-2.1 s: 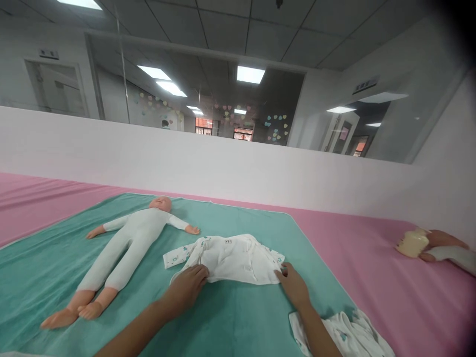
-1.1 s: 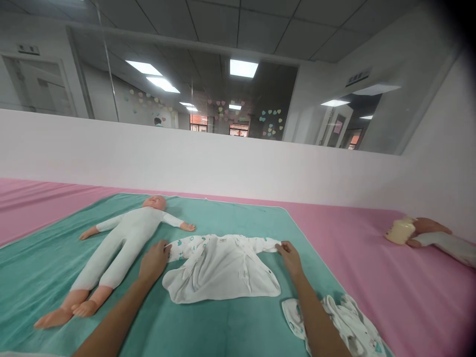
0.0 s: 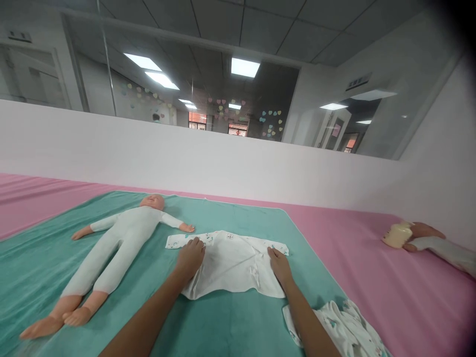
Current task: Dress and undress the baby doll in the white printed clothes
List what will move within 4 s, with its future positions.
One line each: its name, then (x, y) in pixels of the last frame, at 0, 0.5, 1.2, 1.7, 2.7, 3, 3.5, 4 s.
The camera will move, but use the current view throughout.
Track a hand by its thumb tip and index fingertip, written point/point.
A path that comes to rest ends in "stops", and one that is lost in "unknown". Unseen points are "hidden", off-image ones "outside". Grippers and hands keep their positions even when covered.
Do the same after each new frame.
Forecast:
left hand: (203, 246)/(203, 251) (193, 248)/(199, 241) (218, 263)/(220, 253) (229, 284)/(236, 268) (219, 266)/(220, 253) (225, 249)/(226, 239) (222, 247)/(221, 237) (219, 263)/(217, 249)
right hand: (268, 249)/(269, 260) (253, 260)/(250, 249) (247, 296)/(244, 274) (295, 298)/(274, 292) (242, 251)/(246, 246) (231, 254)/(233, 244) (233, 248)/(239, 239) (233, 265)/(240, 251)

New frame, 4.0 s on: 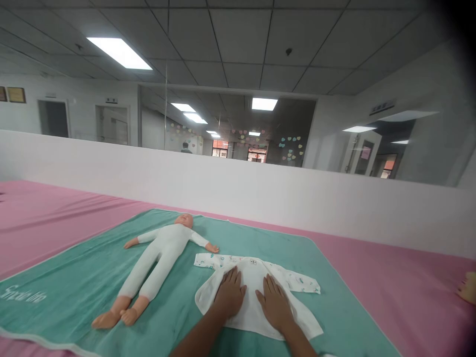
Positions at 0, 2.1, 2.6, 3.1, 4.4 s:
white printed baby shirt: (253, 293) (252, 291) (252, 291) (252, 291) (223, 282)
baby doll with white body: (171, 241) (174, 242) (242, 273) (253, 286) (282, 285)
right hand: (258, 292)/(264, 278) (187, 239)/(186, 239) (260, 273)/(245, 274) (283, 292)/(276, 294) (239, 272)/(245, 269)

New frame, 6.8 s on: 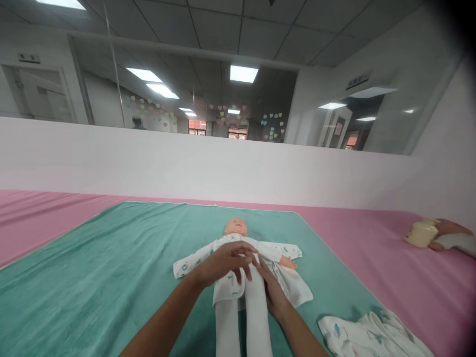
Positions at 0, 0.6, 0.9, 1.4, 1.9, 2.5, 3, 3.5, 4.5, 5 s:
white printed baby shirt: (232, 280) (263, 282) (261, 279) (265, 273) (270, 274) (253, 262) (246, 268) (248, 265) (245, 265) (251, 263)
baby doll with white body: (242, 273) (236, 268) (230, 266) (227, 265) (231, 264) (234, 270) (244, 277) stops
left hand: (251, 258)/(257, 255) (266, 251)/(270, 248) (258, 243)/(264, 241) (255, 252)/(261, 248) (261, 253)/(263, 242) (239, 242)/(244, 245) (229, 287)/(225, 266) (239, 289)/(224, 268) (234, 308)/(244, 297) (237, 307)/(244, 285)
right hand: (260, 264)/(256, 252) (267, 271)/(260, 259) (285, 260)/(286, 260) (305, 247)/(295, 246) (301, 250)/(291, 244) (272, 314)/(252, 282) unknown

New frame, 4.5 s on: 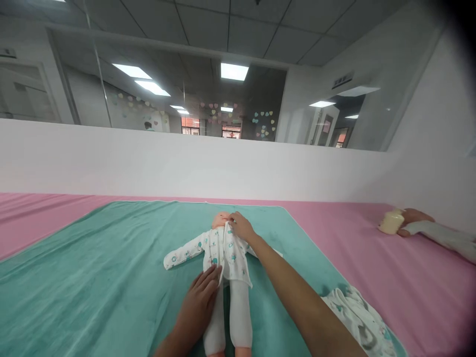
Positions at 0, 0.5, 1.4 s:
white printed baby shirt: (225, 253) (227, 249) (234, 259)
white printed baby pants: (361, 319) (361, 319) (368, 349)
left hand: (214, 289)/(224, 280) (218, 288)/(224, 269) outside/(286, 329)
right hand: (232, 224)/(229, 225) (238, 301)/(234, 273) (370, 316)/(363, 324)

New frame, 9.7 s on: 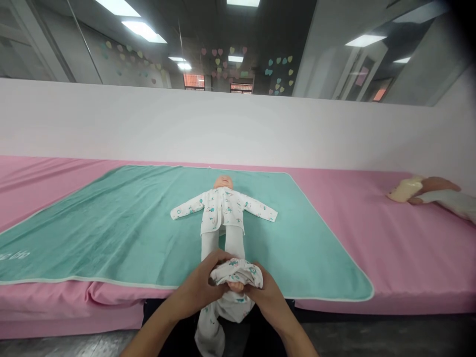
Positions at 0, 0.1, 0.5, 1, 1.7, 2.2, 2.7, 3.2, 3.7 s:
white printed baby pants: (232, 288) (231, 287) (223, 279) (214, 274) (219, 262) (218, 270) (220, 273) (215, 271) (209, 273)
left hand: (230, 282)/(237, 260) (224, 275)/(236, 256) (220, 270)/(225, 260) (216, 242)/(217, 237) (216, 241)/(218, 238) (226, 244)/(231, 239) (219, 252)/(226, 243) (209, 252)/(217, 248) (207, 262)/(214, 251)
right hand: (239, 285)/(241, 276) (238, 282)/(239, 270) (255, 260)/(255, 257) (252, 253)/(246, 241) (243, 233)/(233, 232) (231, 233)/(220, 234) (220, 247)/(214, 243) (224, 240)/(213, 240) (217, 255)/(211, 241)

